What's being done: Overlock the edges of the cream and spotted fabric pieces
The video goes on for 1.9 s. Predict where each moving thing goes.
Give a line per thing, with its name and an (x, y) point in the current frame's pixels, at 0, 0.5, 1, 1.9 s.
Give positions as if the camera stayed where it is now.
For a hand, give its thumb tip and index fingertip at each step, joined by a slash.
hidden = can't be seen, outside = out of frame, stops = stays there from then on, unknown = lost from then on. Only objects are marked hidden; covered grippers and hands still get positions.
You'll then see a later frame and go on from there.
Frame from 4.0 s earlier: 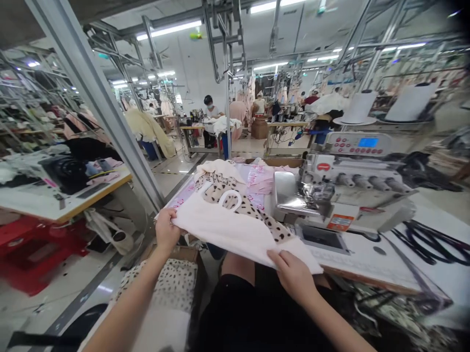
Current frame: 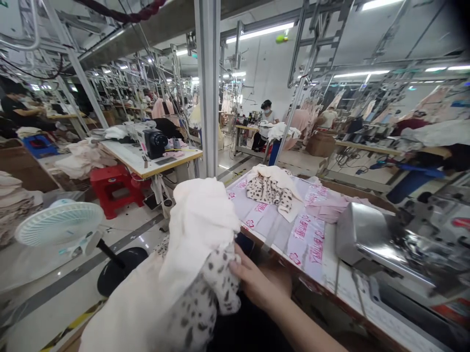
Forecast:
cream and spotted sewn hood: (202, 254) (236, 288) (234, 294) (179, 271)
right hand: (228, 265)/(223, 244) (283, 248)/(288, 241) (271, 271)/(276, 270) (236, 232)/(237, 234)

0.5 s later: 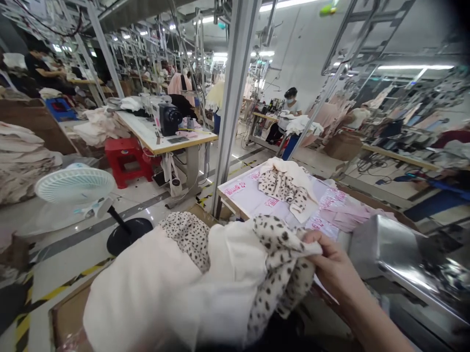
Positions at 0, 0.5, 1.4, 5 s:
cream and spotted sewn hood: (242, 279) (239, 284) (184, 249) hidden
right hand: (300, 250)/(307, 244) (283, 271)/(289, 271) (245, 222)/(246, 224) unknown

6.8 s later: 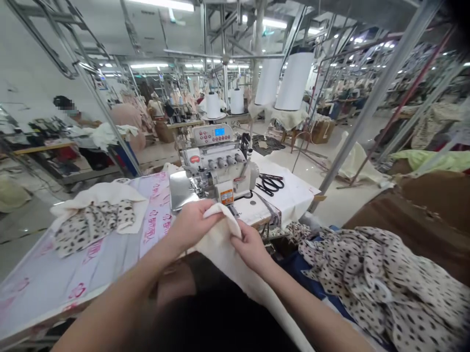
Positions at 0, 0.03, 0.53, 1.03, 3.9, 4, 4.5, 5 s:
long cream fabric piece: (235, 262) (230, 258) (119, 202) (119, 240) (164, 227) stops
spotted fabric piece with ears: hidden hidden hidden hidden (282, 252) (251, 272) (219, 255) (223, 246)
left hand: (222, 212)/(214, 219) (215, 207)/(209, 213) outside (130, 147)/(121, 154) unknown
right hand: (235, 241)/(225, 229) (235, 241)/(224, 233) (203, 245)/(195, 247) (143, 221)/(139, 203) (272, 240)/(270, 238) (252, 247)/(251, 244) (246, 199)/(249, 201) (250, 181)/(254, 183)

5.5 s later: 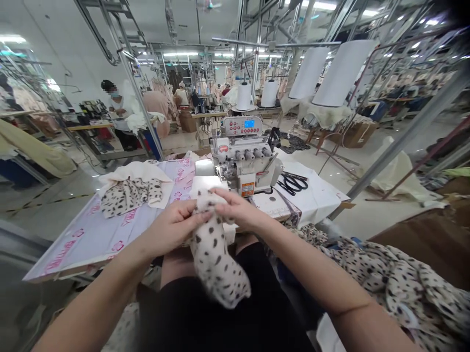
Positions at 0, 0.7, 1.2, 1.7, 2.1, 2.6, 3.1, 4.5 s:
spotted fabric piece with ears: (217, 252) (178, 237) (165, 236) (179, 225) (171, 227) (171, 252) (164, 240) (174, 237)
left hand: (212, 215)/(209, 224) (165, 217)/(169, 222) (129, 160)/(131, 158) (187, 235)/(186, 226) (157, 223)/(162, 218) (153, 295)/(163, 263) (126, 254)/(122, 243) (172, 263)/(179, 237)
right hand: (209, 211)/(203, 206) (188, 249)/(175, 229) (202, 265)/(191, 254) (190, 228)/(188, 217) (174, 270)/(163, 271) (206, 225)/(188, 244) (201, 235)/(200, 227) (192, 264)/(185, 228)

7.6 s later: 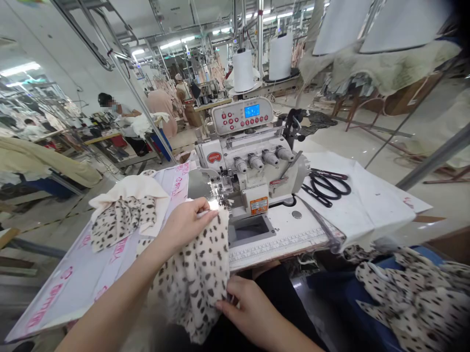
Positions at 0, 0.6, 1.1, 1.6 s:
spotted fabric piece with ears: (195, 274) (194, 273) (197, 260) (202, 260)
left hand: (216, 211)/(202, 218) (210, 206)/(209, 208) (209, 197)/(208, 201) (212, 213)/(218, 206)
right hand: (220, 306)/(226, 311) (232, 231)/(219, 218) (227, 219)/(220, 207) (226, 247)/(227, 247)

